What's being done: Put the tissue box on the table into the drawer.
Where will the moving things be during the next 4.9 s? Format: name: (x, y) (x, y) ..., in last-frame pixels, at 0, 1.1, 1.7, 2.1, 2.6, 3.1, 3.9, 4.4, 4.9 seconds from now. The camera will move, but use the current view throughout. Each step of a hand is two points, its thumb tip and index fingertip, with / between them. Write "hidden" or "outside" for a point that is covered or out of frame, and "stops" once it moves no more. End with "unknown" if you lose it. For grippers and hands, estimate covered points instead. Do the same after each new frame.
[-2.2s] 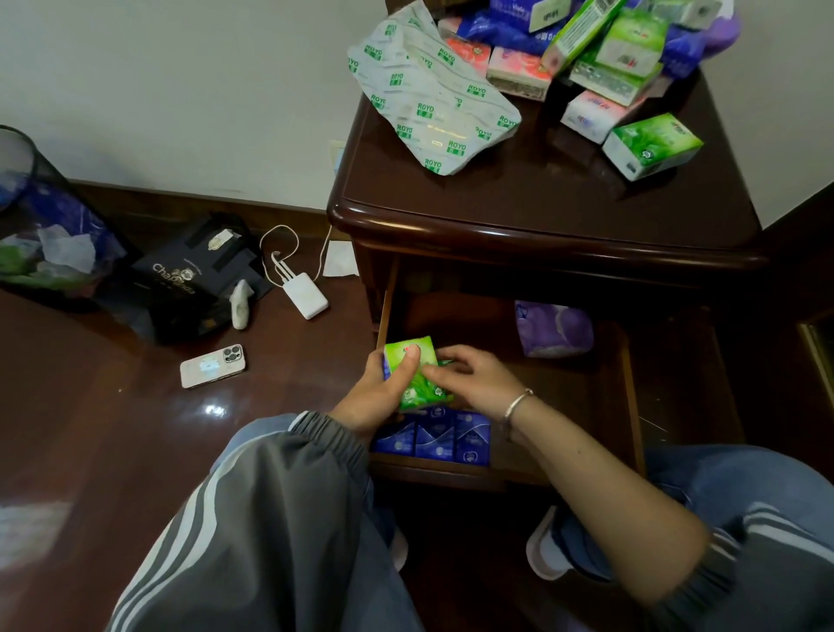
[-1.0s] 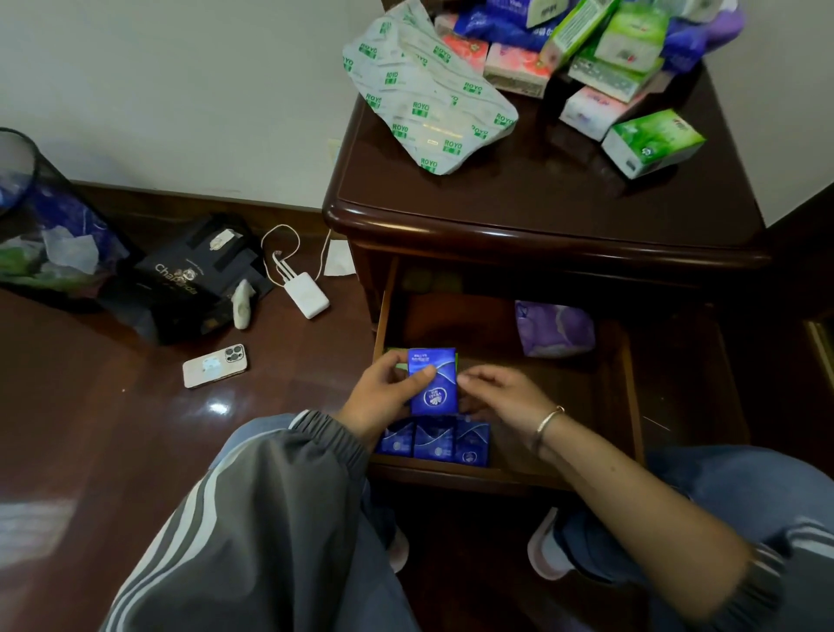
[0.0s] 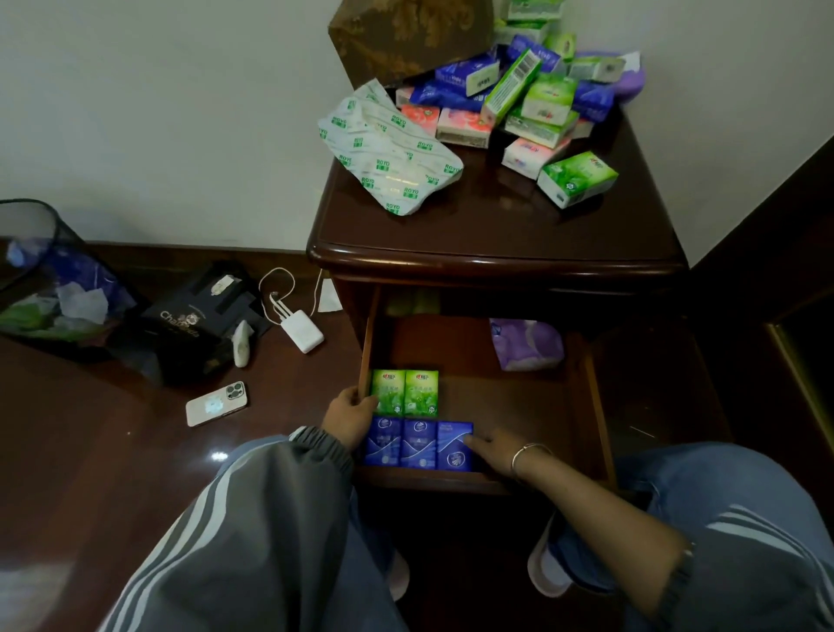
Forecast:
green tissue pack: (511, 87) hidden (544, 82) (523, 129) (504, 182) (489, 181) (482, 198) (432, 279) (346, 363)
green tissue pack: (549, 99) (549, 99) (541, 140) (535, 174) (542, 202) (532, 195) (526, 216) (475, 310) (384, 376)
green tissue pack: (577, 179) (577, 179) (577, 179) (577, 179) (577, 179) (577, 179) (554, 176) (587, 173) (512, 377)
blue tissue pack: (593, 100) (593, 100) (593, 100) (593, 100) (585, 93) (572, 94) (576, 181) (573, 196) (555, 373)
left hand: (373, 397)/(367, 392) (603, 100)/(544, 41) (563, 89)/(538, 53) (527, 114)/(539, 125) (486, 173)/(516, 165) (472, 174)/(495, 166) (472, 184)/(498, 178) (423, 261)/(464, 271) (339, 353)/(360, 349)
right hand: (463, 436)/(472, 450) (624, 222)/(642, 192) (631, 222)/(643, 193) (631, 224)/(642, 194) (604, 104)/(611, 81) (574, 101)/(584, 82) (567, 203)/(581, 164) (560, 226)/(603, 170) (523, 369)/(527, 364)

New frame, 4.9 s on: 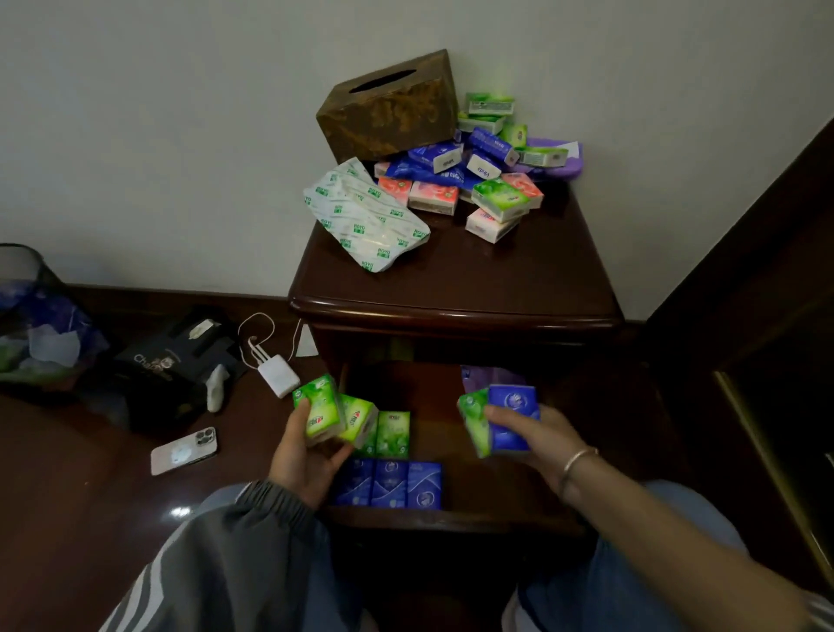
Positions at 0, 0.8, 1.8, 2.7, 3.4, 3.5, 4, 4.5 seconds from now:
green tissue pack: (319, 408) (340, 409) (377, 430) (335, 424) (337, 419) (339, 420) (395, 441) (477, 433)
green tissue pack: (356, 421) (367, 423) (403, 458) (426, 436) stops
green tissue pack: (474, 421) (423, 441) hidden hidden hidden hidden hidden hidden
blue tissue pack: (513, 417) (456, 425) (429, 425) (469, 416) (466, 483) (459, 489) stops
left hand: (313, 398)/(333, 394) (328, 395)/(343, 397) (368, 411)/(378, 417) (320, 405)/(323, 410) (328, 405)/(328, 411) (331, 407)/(328, 412) (389, 433)/(380, 427) (358, 423)/(348, 411)
right hand: (483, 413)/(488, 408) (434, 419)/(442, 422) (405, 438)/(415, 419) (445, 414)/(454, 412) (451, 484)/(459, 481) (446, 485)/(452, 481) (448, 449)/(460, 452) (484, 442)/(489, 429)

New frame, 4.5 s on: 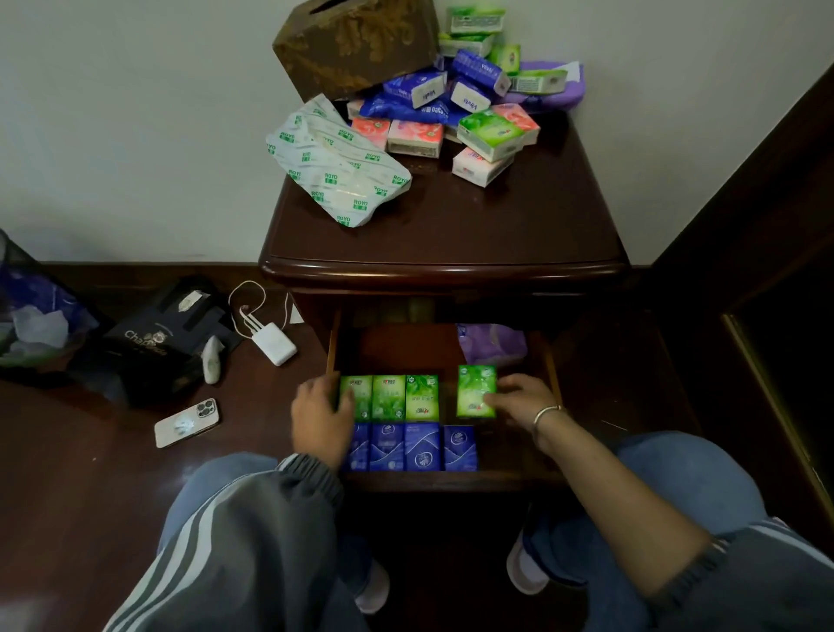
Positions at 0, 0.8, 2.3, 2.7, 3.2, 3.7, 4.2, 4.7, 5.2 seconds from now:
green tissue pack: (476, 391) (455, 405) stops
green tissue pack: (490, 134) (490, 134) (351, 79) (342, 156) (339, 157) (332, 146) (404, 261) (361, 210) (328, 171)
pair of blue tissue packs: (476, 81) (476, 81) (476, 81) (476, 81) (469, 81) (476, 52) (450, 220) (419, 228) (332, 210)
left hand: (349, 389)/(339, 377) (335, 387)/(332, 390) (387, 92)/(347, 81) (370, 164)/(337, 156) (364, 163)/(331, 153) (351, 141)/(320, 135) (398, 181)/(440, 200) (443, 214)/(435, 211) (347, 202)/(339, 186)
right hand: (481, 400)/(487, 387) (467, 391)/(466, 377) (546, 213)/(569, 184) (545, 185)/(565, 161) (465, 113)/(478, 57) (489, 59)/(497, 54) (464, 221)/(452, 225) (472, 245)/(451, 246) (432, 106)/(447, 97)

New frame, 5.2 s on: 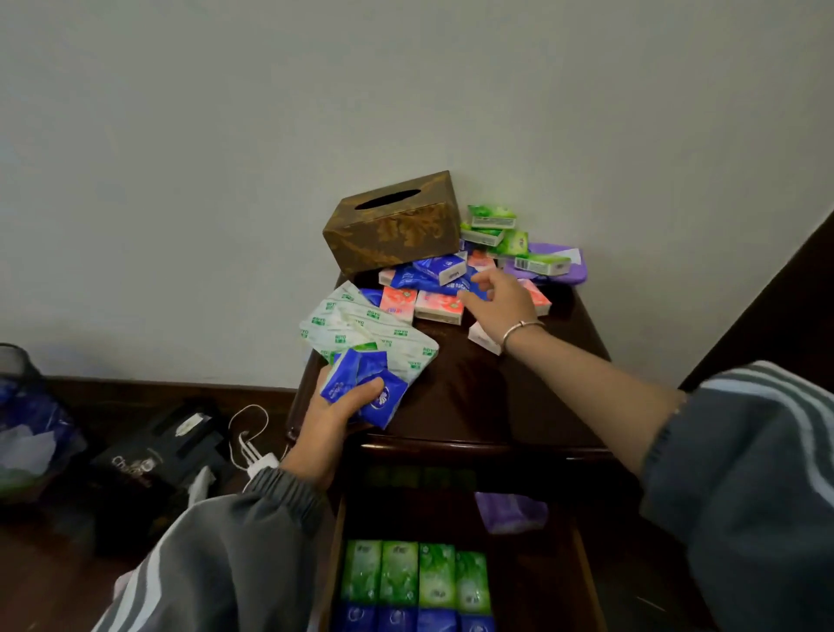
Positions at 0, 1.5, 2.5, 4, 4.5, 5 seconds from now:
green tissue pack: (364, 348) (350, 339) (340, 523) (409, 542) (397, 543) (403, 548)
pair of blue tissue packs: (365, 384) (376, 373) (380, 562) (503, 563) outside outside
blue tissue pack: (440, 268) (565, 374) outside outside stops
left hand: (381, 384)/(371, 358) (398, 370)/(365, 347) (399, 568)/(379, 537) (414, 534)/(424, 534) (401, 528)/(409, 532) (408, 532)/(412, 538)
right hand: (459, 292)/(471, 283) (569, 395)/(593, 367) outside/(523, 628) (509, 580)/(513, 542) outside/(541, 612) outside/(551, 615)

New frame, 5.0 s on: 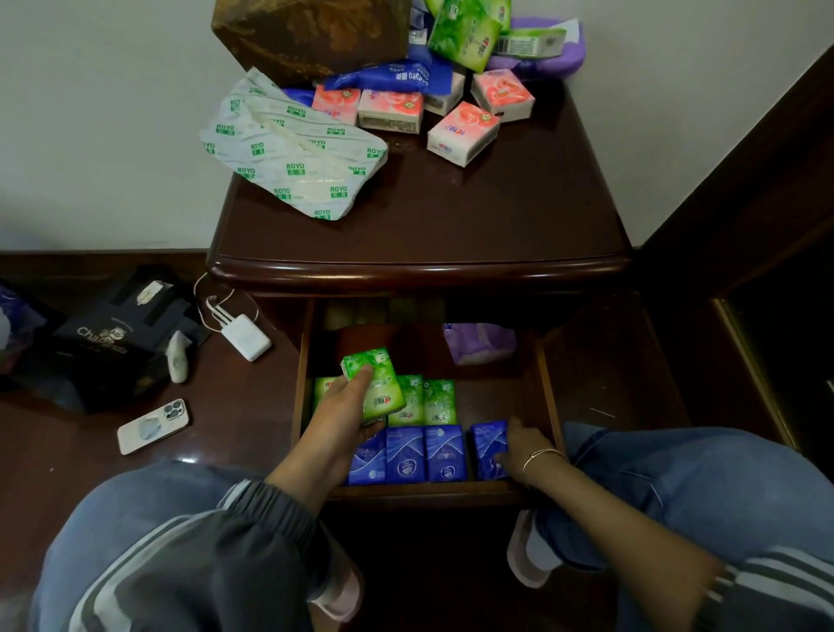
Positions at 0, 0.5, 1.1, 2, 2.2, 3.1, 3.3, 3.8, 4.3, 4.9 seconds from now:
green tissue pack: (374, 382) (382, 385) (456, 382) (448, 400) (446, 393) stops
bunch of green tissue packs: (463, 31) (463, 31) (463, 31) (463, 31) (463, 31) (476, 37) (474, 44) outside (409, 177) (420, 172)
bunch of green tissue packs: (526, 43) (526, 43) (526, 43) (526, 43) (526, 43) (526, 43) (526, 43) (526, 43) (526, 43) (505, 20)
left hand: (368, 363)/(374, 369) (376, 366)/(377, 374) (459, 370)/(447, 352) (449, 393)/(448, 366) (443, 354)/(456, 332) (484, 61)/outside (478, 68)/outside outside (430, 161)/(404, 171) (436, 158)/(405, 170)
right hand: (498, 452)/(513, 424) (488, 464)/(491, 430) (492, 479)/(502, 475) (506, 461)/(501, 444) (550, 363)/(538, 342) (503, 169)/(526, 131) (504, 166)/(526, 131) (503, 169)/(526, 135) (511, 162)/(530, 144) (498, 34)/(537, 7)

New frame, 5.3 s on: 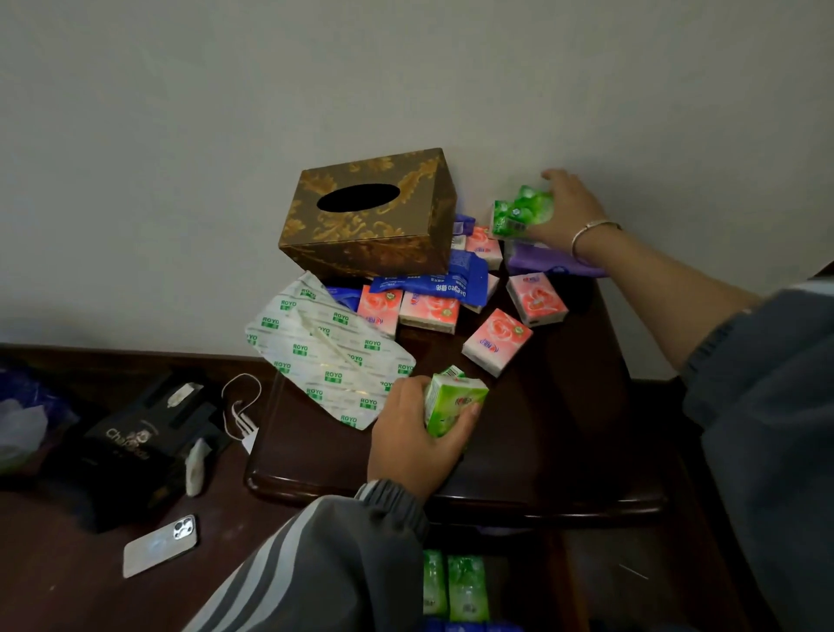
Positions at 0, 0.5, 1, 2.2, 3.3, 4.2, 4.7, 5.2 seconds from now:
bunch of green tissue packs: (455, 403) (455, 403) (454, 405) (376, 624) outside outside (541, 593) (541, 608)
bunch of green tissue packs: (523, 212) (515, 220) (641, 197) (507, 571) (499, 627) stops
left hand: (473, 402)/(440, 391) (475, 405)/(441, 390) (473, 407)/(439, 390) (386, 614)/(381, 590) outside/(448, 607) outside/(467, 611) outside/(509, 618) outside/(510, 620)
right hand: (518, 230)/(546, 180) (506, 250)/(521, 208) (591, 223)/(655, 179) (477, 564)/(519, 547) outside/(459, 597) (549, 617)/(558, 600) (532, 575)/(534, 540) (528, 581)/(529, 565)

